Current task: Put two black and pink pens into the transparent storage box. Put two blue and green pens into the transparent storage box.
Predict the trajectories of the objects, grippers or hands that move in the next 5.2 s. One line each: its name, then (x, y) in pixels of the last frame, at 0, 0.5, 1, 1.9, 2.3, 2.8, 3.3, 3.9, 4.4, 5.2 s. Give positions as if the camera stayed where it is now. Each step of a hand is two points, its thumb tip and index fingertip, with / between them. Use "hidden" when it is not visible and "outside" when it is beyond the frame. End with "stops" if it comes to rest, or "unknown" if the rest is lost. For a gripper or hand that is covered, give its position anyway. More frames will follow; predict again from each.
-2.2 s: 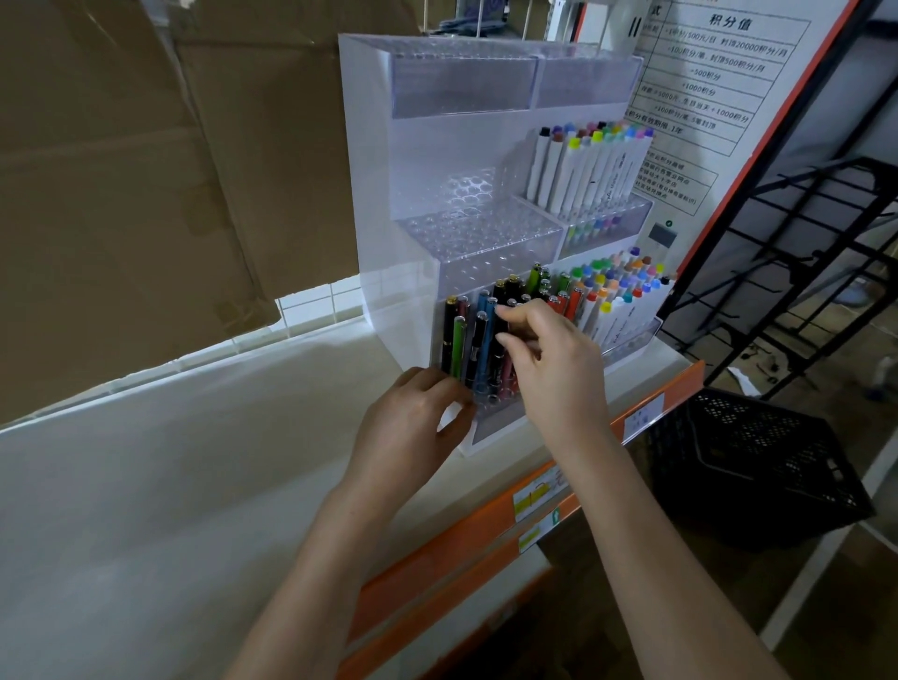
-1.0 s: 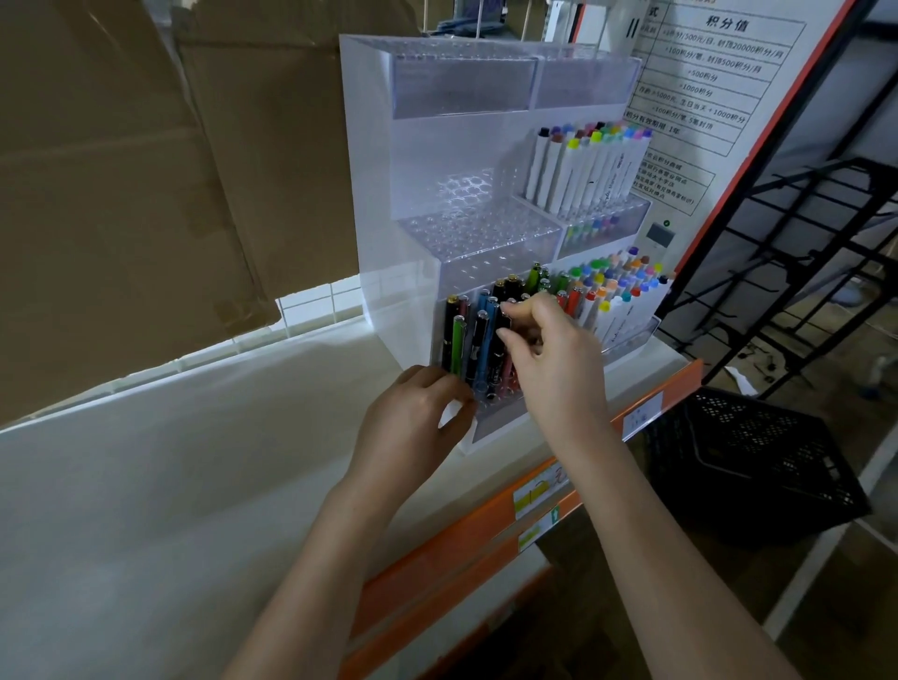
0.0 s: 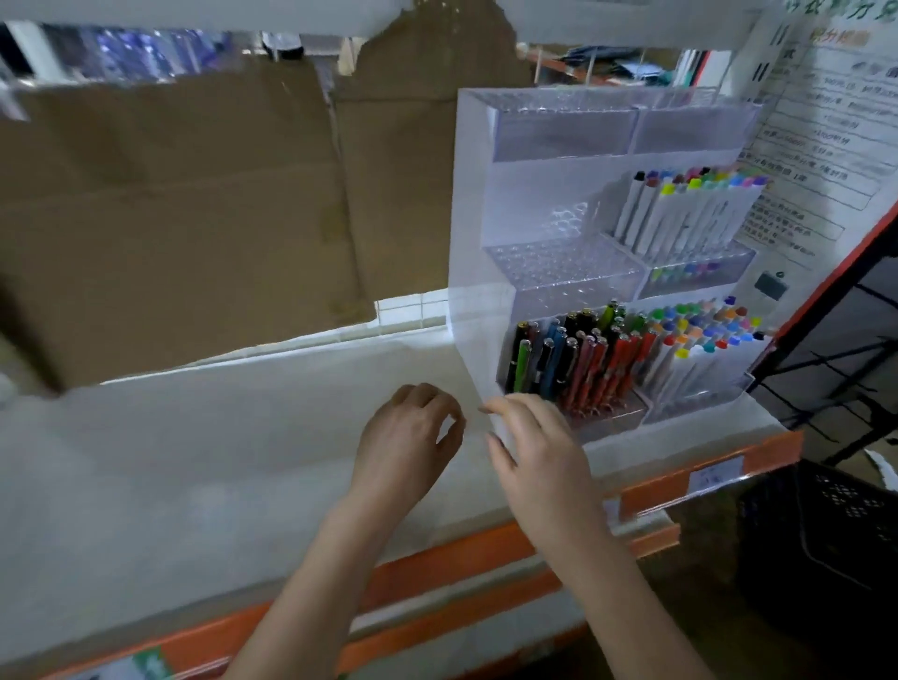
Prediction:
blue pen: hidden outside outside outside outside outside outside (503, 495) (496, 405) (496, 396)
green pen: hidden outside outside outside outside outside outside (560, 541) (574, 377) (546, 382)
left hand: (455, 430)/(454, 425) (125, 528)/(122, 511) outside outside outside outside outside (520, 464)/(536, 465) (513, 377)/(512, 373) (509, 367)/(509, 361)
right hand: (486, 438)/(482, 406) (184, 510)/(176, 486) outside outside outside outside outside (582, 481)/(589, 491) (583, 360)/(603, 349) (551, 369)/(563, 348)

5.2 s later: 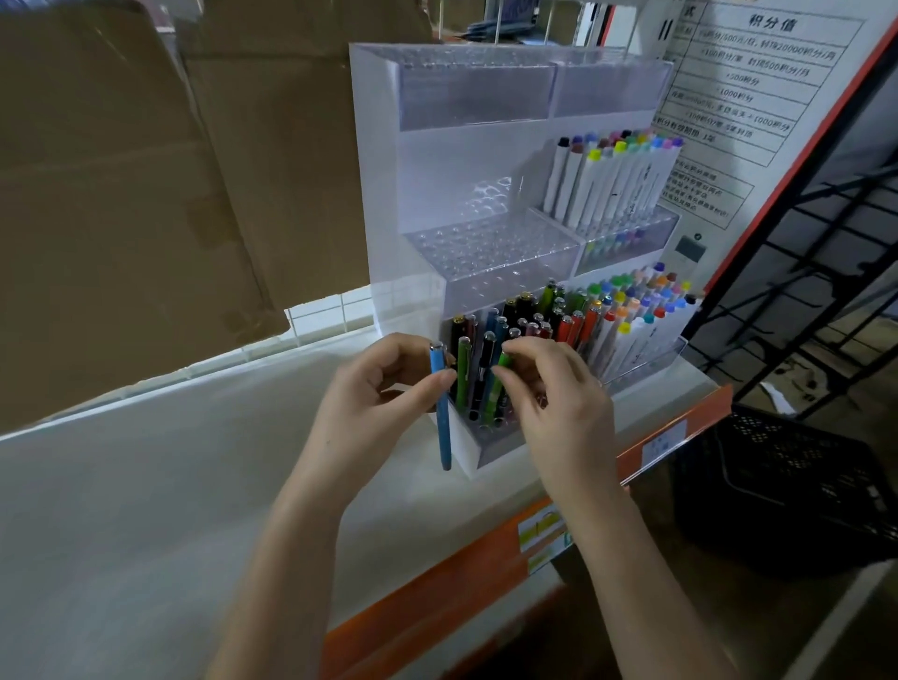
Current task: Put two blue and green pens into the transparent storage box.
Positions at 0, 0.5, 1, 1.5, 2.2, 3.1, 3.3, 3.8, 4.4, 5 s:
blue pen: (442, 408) (444, 414) (449, 415) (448, 411) (470, 394) (502, 372) (493, 379) (478, 391) stops
green pen: (497, 384) (493, 387) (492, 385) (490, 391) (479, 412) stops
left hand: (453, 373)/(452, 366) (454, 378)/(458, 372) (463, 383)/(463, 372) (460, 379)/(464, 370) (479, 374)/(494, 358) (430, 405)/(444, 404) (429, 407)/(444, 404) (429, 410)/(442, 407) (427, 412)/(439, 409) (424, 418)/(435, 414)
right hand: (500, 366)/(510, 341) (505, 357)/(509, 344) (500, 359)/(506, 343) (490, 357)/(502, 331) (484, 339)/(494, 331) (514, 332)/(529, 315) (509, 339)/(521, 323) (473, 369)/(486, 352) (474, 366)/(490, 346) (472, 372)/(491, 343)

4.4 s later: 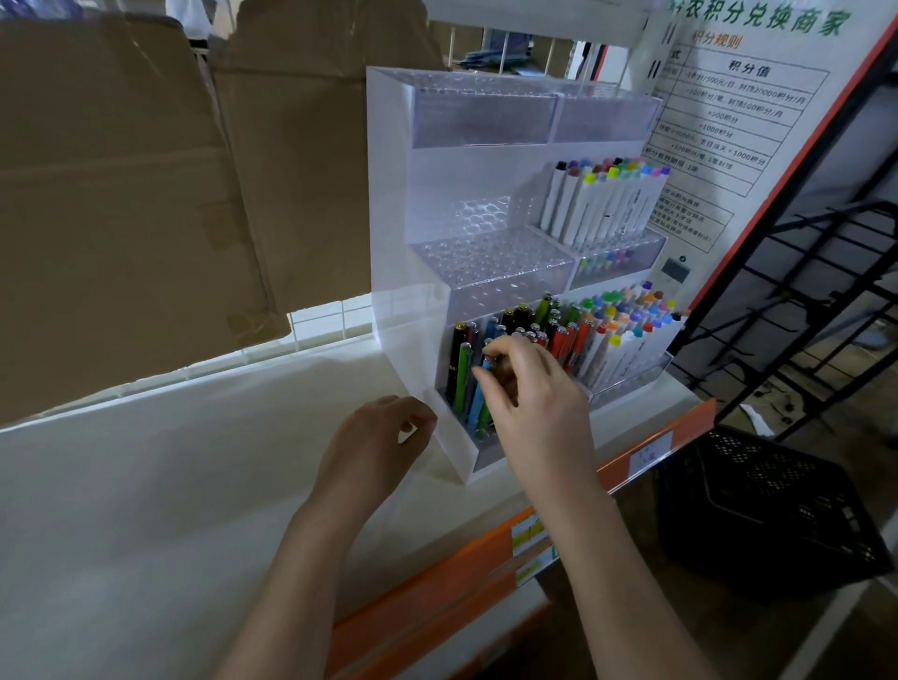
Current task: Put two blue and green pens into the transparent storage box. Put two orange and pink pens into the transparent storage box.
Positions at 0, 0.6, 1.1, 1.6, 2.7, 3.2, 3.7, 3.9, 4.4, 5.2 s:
white pen with orange ends: hidden hidden hidden hidden hidden outside outside outside outside (648, 398)
white pen with pink ends: hidden hidden hidden hidden hidden outside outside outside outside (818, 534)
left hand: (426, 416)/(437, 414) (423, 422)/(432, 418) (423, 421)/(432, 419) (425, 421)/(433, 422) (346, 434)/(347, 420) outside outside outside outside (658, 383)/(688, 362)
right hand: (474, 371)/(490, 352) (473, 376)/(491, 349) (478, 372)/(490, 354) (471, 380)/(483, 349) (365, 487)/(361, 454) outside outside outside outside (742, 497)/(748, 496)

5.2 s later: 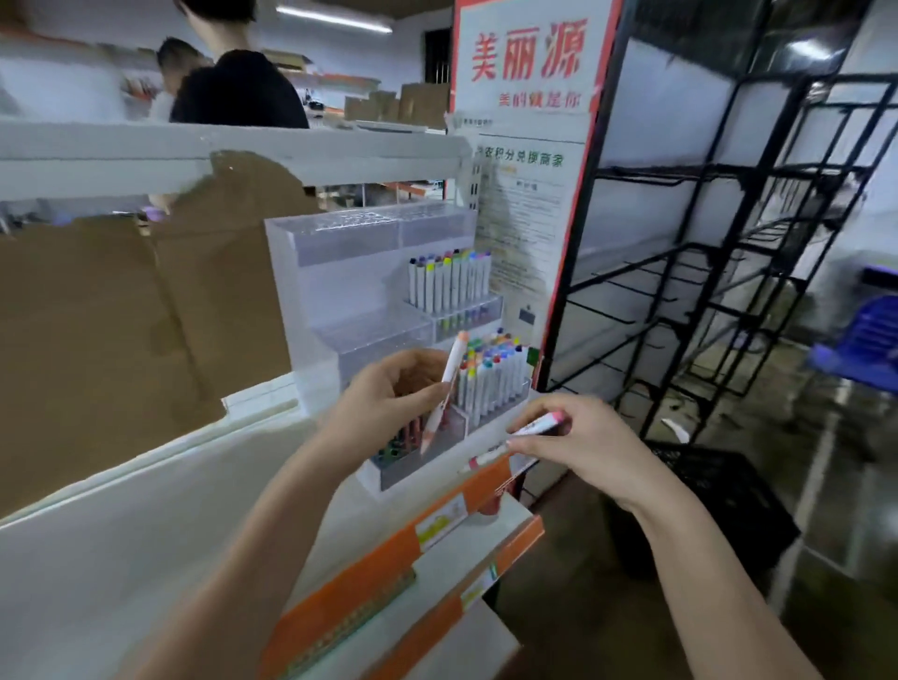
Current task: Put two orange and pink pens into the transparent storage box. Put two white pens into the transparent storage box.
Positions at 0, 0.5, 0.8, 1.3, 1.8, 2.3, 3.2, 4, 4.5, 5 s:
white pen with orange ends: (443, 393) (509, 272) (504, 254) (497, 246) (495, 257) (514, 250) (491, 275) stops
white pen with pink ends: (516, 440) (546, 277) (528, 249) (505, 273) (500, 282) stops
left hand: (447, 383)/(455, 367) (513, 265)/(514, 257) (506, 249)/(507, 241) (501, 242)/(500, 235) (499, 254)/(498, 245) (500, 269)/(504, 256) (485, 312)/(485, 303) (489, 289)/(481, 285) (310, 392)/(302, 392) outside
right hand: (502, 438)/(507, 438) (544, 267)/(542, 268) (530, 242)/(544, 217) (498, 258)/(491, 244) (507, 240)/(498, 241) (510, 231)/(511, 216) (486, 254)/(491, 253) (492, 249)/(490, 244) (330, 386)/(323, 376) outside

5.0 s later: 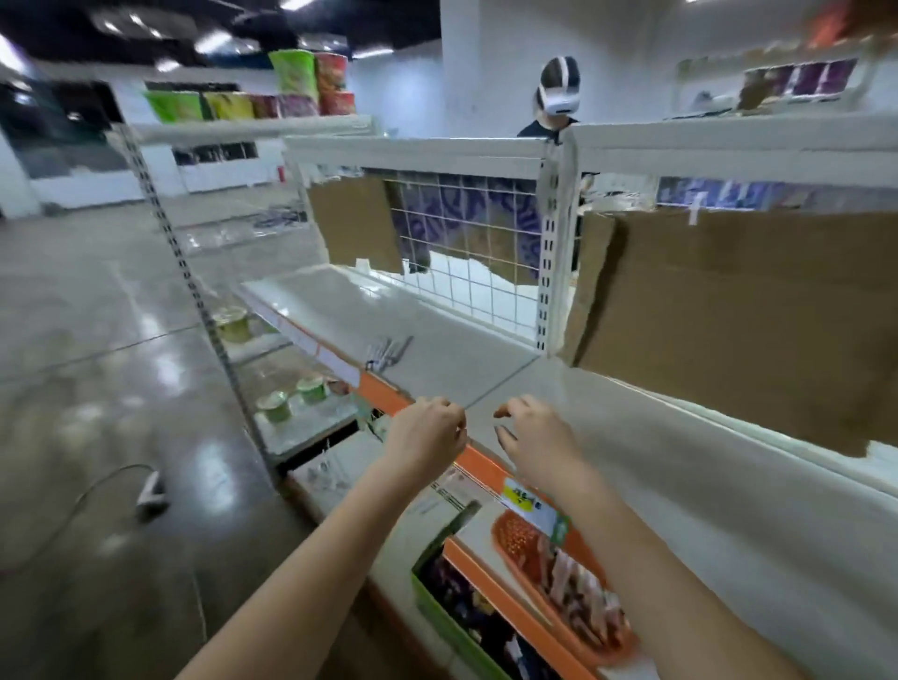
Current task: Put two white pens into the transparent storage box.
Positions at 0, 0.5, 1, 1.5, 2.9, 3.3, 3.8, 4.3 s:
white pen with pale gray ends: hidden (364, 339) (364, 349) (399, 308) outside hidden hidden hidden
white pen with dark gray ends: (400, 351) (400, 351) (404, 361) (423, 352) hidden hidden hidden hidden
left hand: (464, 418)/(463, 415) (373, 358)/(372, 364) (381, 333)/(374, 339) (416, 308)/(424, 306) unknown
right hand: (496, 416)/(497, 409) (410, 361)/(413, 363) (412, 334)/(420, 335) (431, 324)/(434, 326) unknown

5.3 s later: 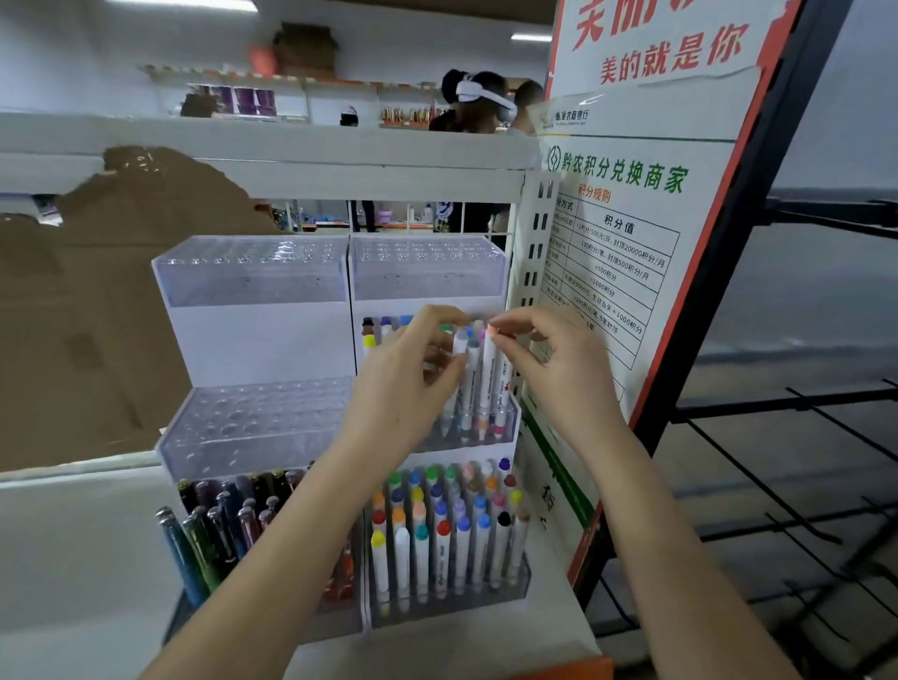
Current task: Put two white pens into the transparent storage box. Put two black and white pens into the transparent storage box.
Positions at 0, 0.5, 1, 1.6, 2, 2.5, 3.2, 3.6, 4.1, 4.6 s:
white pen with black ends: outside outside outside outside outside outside outside outside outside (318, 397)
all-white pen: outside outside outside outside outside outside outside outside outside (386, 390)
left hand: (465, 351)/(468, 317) (452, 347)/(458, 332) (217, 381)/(234, 386) outside outside outside outside outside outside (317, 356)/(312, 337)
right hand: (492, 332)/(488, 319) (481, 341)/(486, 335) (280, 354)/(289, 350) outside outside outside outside outside (12, 675)/(65, 584) (409, 368)/(426, 310)

